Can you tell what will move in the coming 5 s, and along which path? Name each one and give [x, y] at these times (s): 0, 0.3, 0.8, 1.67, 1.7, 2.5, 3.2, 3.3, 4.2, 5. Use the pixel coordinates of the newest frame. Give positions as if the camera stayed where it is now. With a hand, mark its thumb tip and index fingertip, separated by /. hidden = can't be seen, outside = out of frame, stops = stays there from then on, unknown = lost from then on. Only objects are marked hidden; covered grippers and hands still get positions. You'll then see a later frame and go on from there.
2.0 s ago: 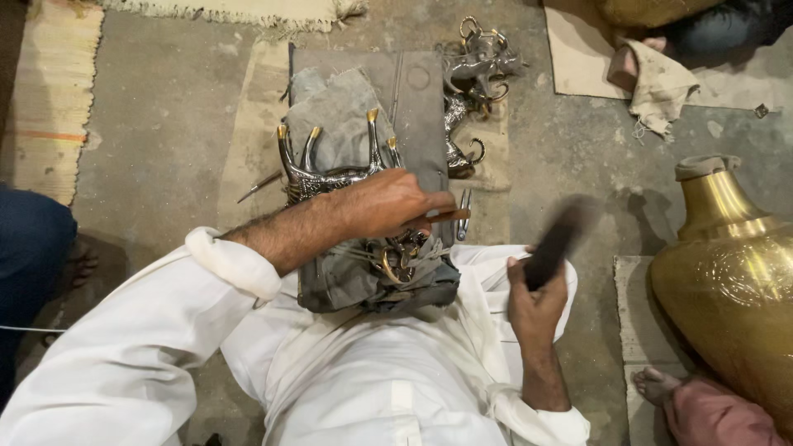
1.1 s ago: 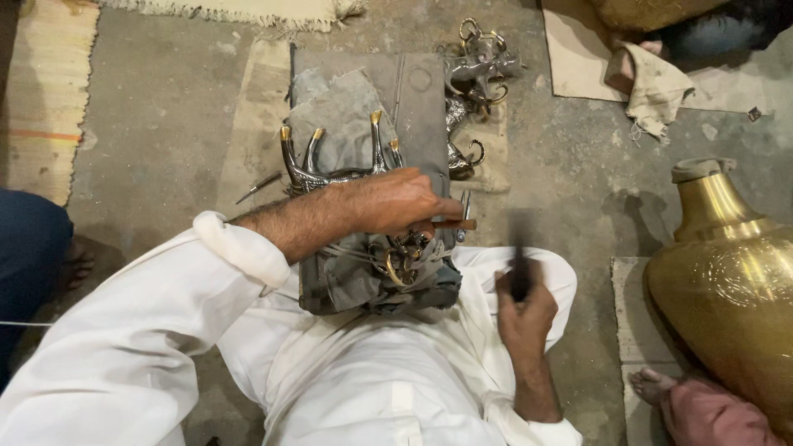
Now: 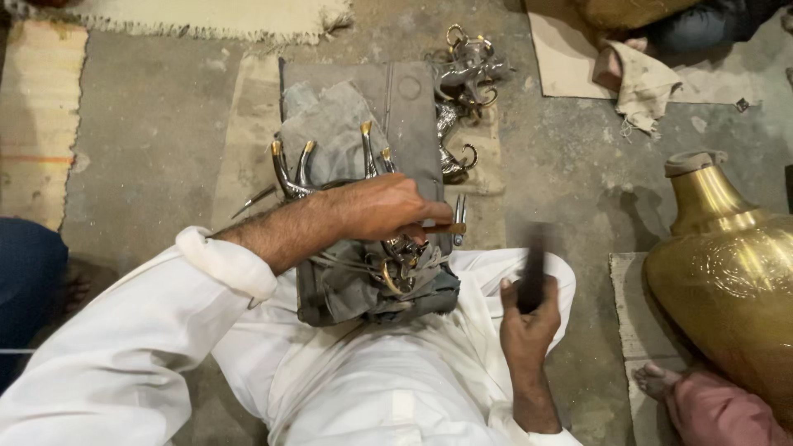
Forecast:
dark wooden mallet stick: [533, 269] [526, 261] [500, 266] [564, 272] [536, 273] [480, 258] [534, 231] [512, 240] [514, 229] [571, 226]
small brown chisel: [441, 229] [443, 231] [442, 232] [444, 235] [445, 235] [432, 218] stops
left hand: [423, 242]/[438, 223] [429, 242]/[451, 222] [428, 246]/[454, 226] [425, 246]/[453, 227] [426, 246]/[455, 227] [418, 235]/[437, 211] [421, 230]/[435, 207] [419, 232]/[434, 209] [418, 230]/[430, 206] [420, 229]/[441, 207]
right hand: [507, 279]/[522, 276] [501, 275]/[516, 266] [502, 291]/[515, 272] [512, 276]/[531, 261] [511, 277]/[530, 260] [465, 289]/[478, 277] [522, 248]/[540, 226] [526, 256]/[527, 229] [531, 245]/[529, 216] [534, 233]/[554, 219]

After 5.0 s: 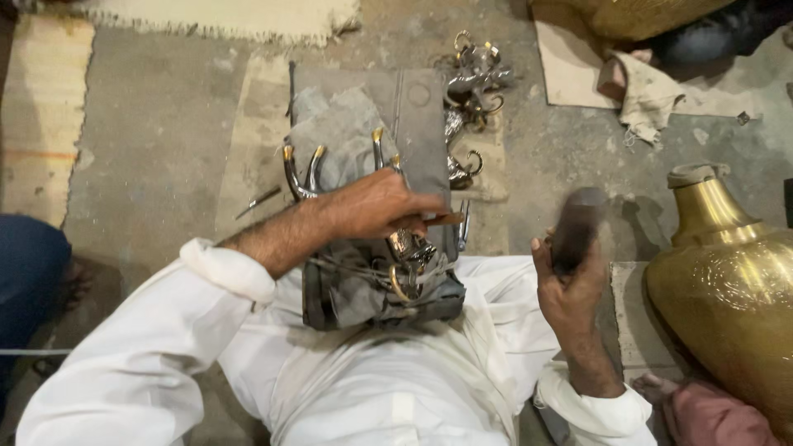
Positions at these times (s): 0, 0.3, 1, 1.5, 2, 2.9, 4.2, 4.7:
dark wooden mallet stick: [575, 234] [527, 245] [523, 242] [493, 271] [522, 240] [516, 239] [503, 242] [516, 237]
right hand: [537, 240]/[558, 226] [543, 261]/[538, 236] [540, 257]/[544, 237] [474, 294]/[484, 273] [518, 258]/[535, 228] [530, 263]/[535, 236] [501, 265]/[519, 239] [510, 259]/[532, 239]

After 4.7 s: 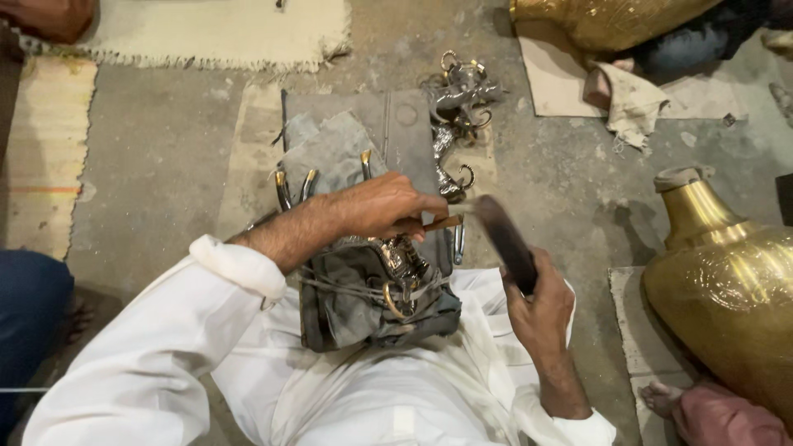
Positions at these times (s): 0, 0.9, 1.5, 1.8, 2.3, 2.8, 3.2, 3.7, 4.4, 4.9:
dark wooden mallet stick: [511, 249] [491, 276] [505, 255] [530, 257] [519, 251] [498, 256] [500, 256] [475, 295] [479, 257] [485, 190]
small brown chisel: [436, 225] [440, 219] [442, 220] [443, 221] [446, 221] [445, 223] [445, 224] [367, 180] [409, 189] [409, 188]
left hand: [423, 239]/[435, 220] [425, 238]/[442, 212] [426, 239]/[439, 216] [427, 239]/[443, 214] [428, 242]/[445, 218] [424, 243]/[443, 220] [428, 241]/[451, 220] [374, 206]/[365, 174] [406, 211]/[401, 183] [404, 211]/[397, 183]
right hand: [506, 271]/[527, 250] [470, 296]/[478, 277] [491, 275]/[512, 256] [496, 266]/[513, 250] [492, 275]/[513, 256] [492, 284]/[508, 269] [492, 285]/[508, 263] [456, 298]/[460, 291] [463, 270]/[468, 252] [491, 202]/[492, 181]

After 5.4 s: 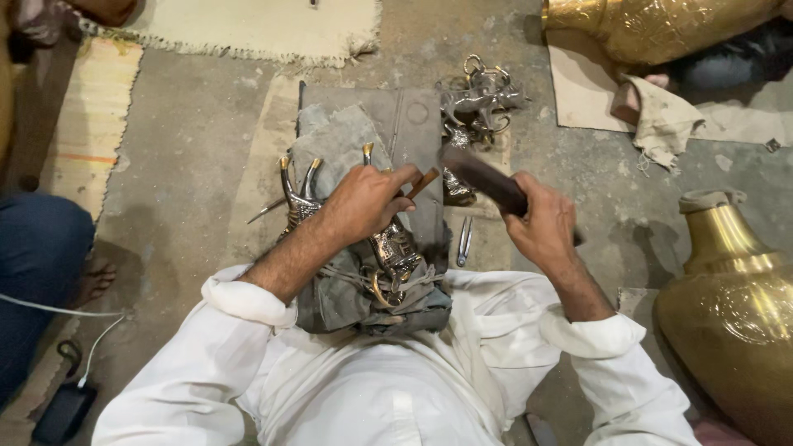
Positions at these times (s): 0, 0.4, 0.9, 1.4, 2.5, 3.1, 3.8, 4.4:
dark wooden mallet stick: [501, 191] [513, 163] [505, 190] [506, 190] [499, 191] [514, 177] [522, 156] [512, 172]
right hand: [505, 205]/[509, 190] [505, 195]/[517, 185] [511, 202]/[513, 188] [514, 205]/[516, 193] [495, 221]/[505, 208] [520, 183]/[517, 166] [527, 175]/[534, 161] [519, 183]/[522, 168]

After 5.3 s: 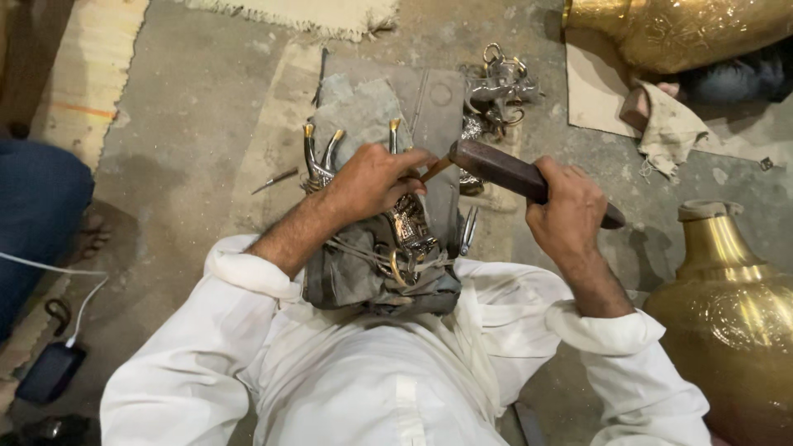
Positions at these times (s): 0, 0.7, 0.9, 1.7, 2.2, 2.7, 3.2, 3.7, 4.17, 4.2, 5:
dark wooden mallet stick: [527, 181] [543, 155] [535, 181] [530, 167] [530, 150] [551, 151] [529, 179] [529, 189] [534, 198] [530, 193] [512, 255]
small brown chisel: [432, 171] [427, 170] [426, 170] [427, 166] [430, 169] [431, 171] [435, 173] [432, 179] [433, 182] [434, 182] [385, 169]
left hand: [426, 191]/[430, 164] [422, 189]/[423, 161] [420, 190]/[424, 160] [422, 188]/[424, 160] [421, 189]/[425, 161] [423, 189]/[430, 161] [424, 193]/[432, 165] [423, 195]/[435, 171] [420, 198]/[431, 177] [419, 199]/[432, 177] [403, 183]/[385, 167]
right hand: [535, 188]/[535, 175] [551, 174]/[555, 150] [538, 193]/[536, 171] [537, 171]/[536, 157] [526, 174]/[539, 161] [528, 177]/[543, 166] [530, 184]/[538, 173] [538, 200]/[535, 182] [538, 200]/[547, 182] [539, 203]/[543, 183] [498, 261]/[490, 243]

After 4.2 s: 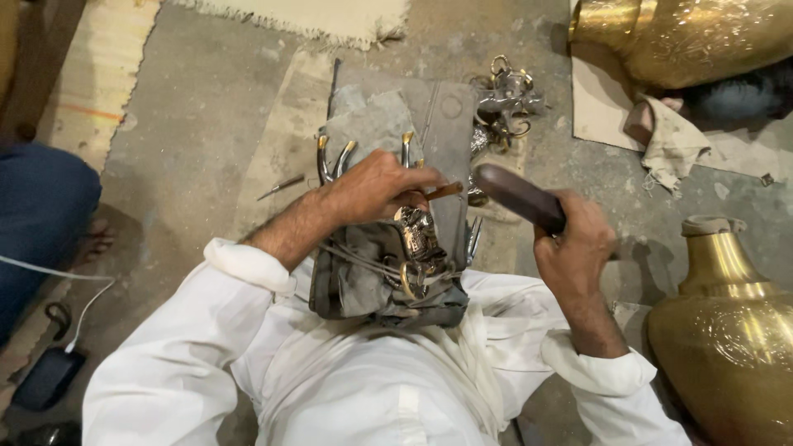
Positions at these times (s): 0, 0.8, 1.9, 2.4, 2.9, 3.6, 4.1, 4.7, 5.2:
dark wooden mallet stick: [535, 206] [515, 266] [502, 112] [518, 118] [508, 113] [515, 206] [526, 218] [522, 248] [519, 254]
small brown chisel: [440, 192] [392, 179] [399, 177] [402, 175] [397, 174] [440, 188] [443, 201] [447, 212] [440, 187]
left hand: [425, 209]/[439, 187] [409, 193]/[392, 177] [415, 188]/[398, 174] [415, 186]/[398, 173] [413, 189]/[396, 173] [429, 210]/[437, 184] [426, 214]/[447, 194] [429, 214]/[453, 206] [433, 203]/[446, 179]
right hand: [545, 216]/[549, 195] [502, 271]/[493, 253] [506, 122]/[496, 96] [524, 120]/[514, 110] [523, 124]/[505, 100] [504, 244]/[513, 218] [514, 234]/[534, 222] [534, 262]/[537, 241] [518, 272]/[525, 250]

